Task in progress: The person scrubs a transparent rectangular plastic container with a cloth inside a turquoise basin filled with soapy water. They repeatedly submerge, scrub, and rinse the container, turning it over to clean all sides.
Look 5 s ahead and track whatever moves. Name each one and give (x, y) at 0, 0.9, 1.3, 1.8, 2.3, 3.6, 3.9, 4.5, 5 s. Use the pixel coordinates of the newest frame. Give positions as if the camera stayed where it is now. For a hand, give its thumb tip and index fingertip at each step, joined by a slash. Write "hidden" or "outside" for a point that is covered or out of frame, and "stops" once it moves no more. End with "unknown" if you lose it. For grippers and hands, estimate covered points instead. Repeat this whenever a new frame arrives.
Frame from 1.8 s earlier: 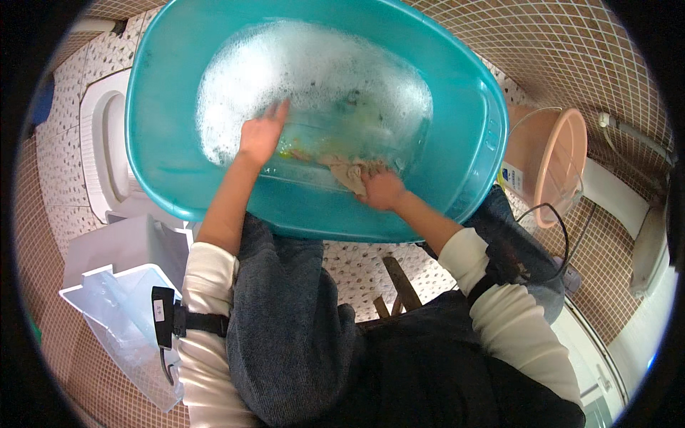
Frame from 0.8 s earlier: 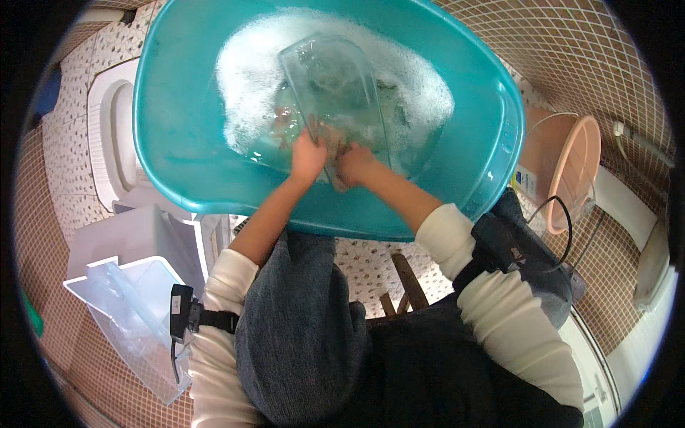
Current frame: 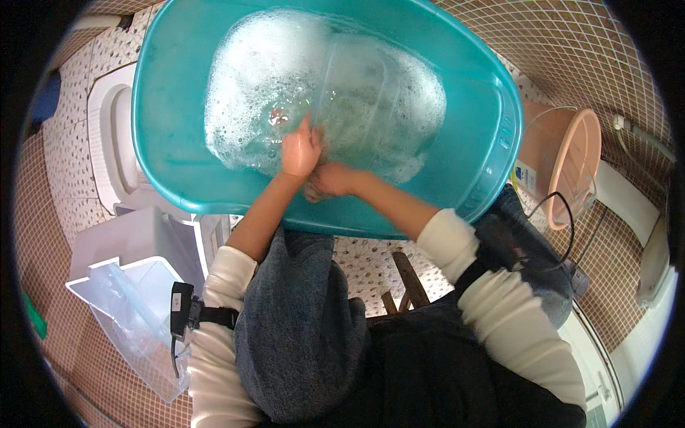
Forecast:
transparent rectangular plastic container: (349, 112) (340, 111) (340, 110) (340, 109) (363, 76) (406, 173) (375, 111) (330, 124) (325, 138)
beige cloth: (315, 184) (335, 82) (325, 131) (328, 110) (395, 183) (409, 149) (379, 153) (387, 128) (362, 112)
left hand: (316, 131)/(309, 111) (308, 131)/(300, 105) (311, 130)/(302, 105) (312, 132)/(301, 105) (303, 99)/(301, 61) (341, 336)/(385, 292) (273, 128)/(292, 146) (255, 138)/(258, 154) (246, 145)/(251, 149)
right hand: (310, 188)/(312, 181) (333, 115)/(329, 99) (318, 163)/(314, 149) (317, 148)/(318, 129) (390, 158)/(376, 163) (402, 130)/(403, 121) (391, 140)/(399, 130) (389, 133)/(392, 113) (354, 102)/(359, 98)

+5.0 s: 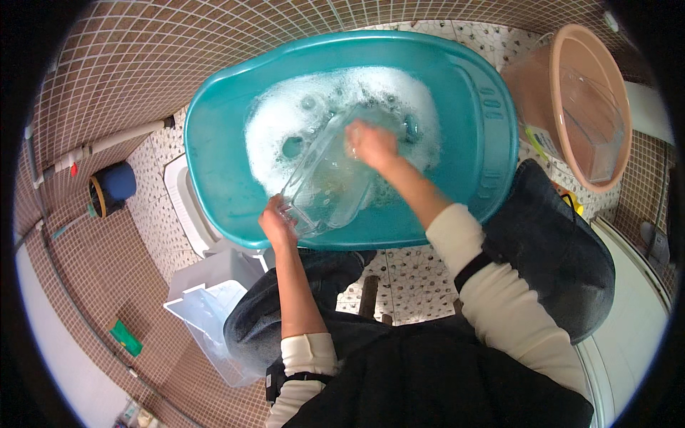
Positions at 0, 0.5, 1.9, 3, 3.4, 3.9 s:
transparent rectangular plastic container: (336, 173) (331, 171) (337, 167) (344, 172) (344, 159) (339, 171)
beige cloth: (354, 143) (356, 129) (338, 170) (409, 126) (319, 194) (333, 135)
left hand: (275, 196)/(282, 197) (274, 191)/(281, 196) (273, 198)/(281, 197) (272, 185)/(292, 192) (274, 176)/(301, 186) (297, 186)/(308, 204)
right hand: (342, 139)/(350, 133) (343, 131)/(350, 123) (334, 179)/(337, 159) (405, 125)/(415, 118) (324, 209)/(329, 198) (322, 122)/(328, 118)

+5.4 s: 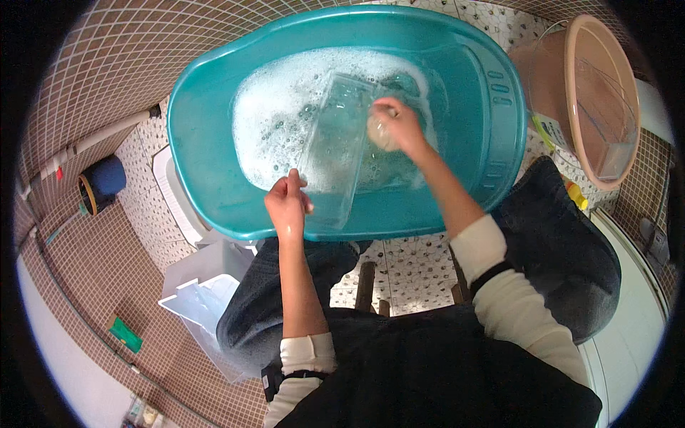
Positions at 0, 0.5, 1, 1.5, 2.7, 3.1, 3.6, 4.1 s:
transparent rectangular plastic container: (339, 152) (327, 125) (317, 158) (304, 146) (301, 154) (298, 163) (301, 159) (311, 158)
beige cloth: (380, 128) (338, 154) (406, 142) (322, 127) (343, 160) (392, 131) (289, 161) (371, 147)
left hand: (293, 170)/(303, 188) (314, 169)/(321, 171) (284, 168)/(290, 159) (289, 167)/(298, 146) (255, 184)/(264, 158) (251, 182)/(256, 161) (247, 184)/(271, 153) (274, 184)/(280, 155)
right hand: (374, 110)/(375, 106) (334, 175)/(335, 163) (397, 129)/(403, 115) (306, 143)/(314, 134) (336, 140)/(336, 128) (396, 139)/(396, 120) (290, 196)/(297, 181) (373, 135)/(381, 128)

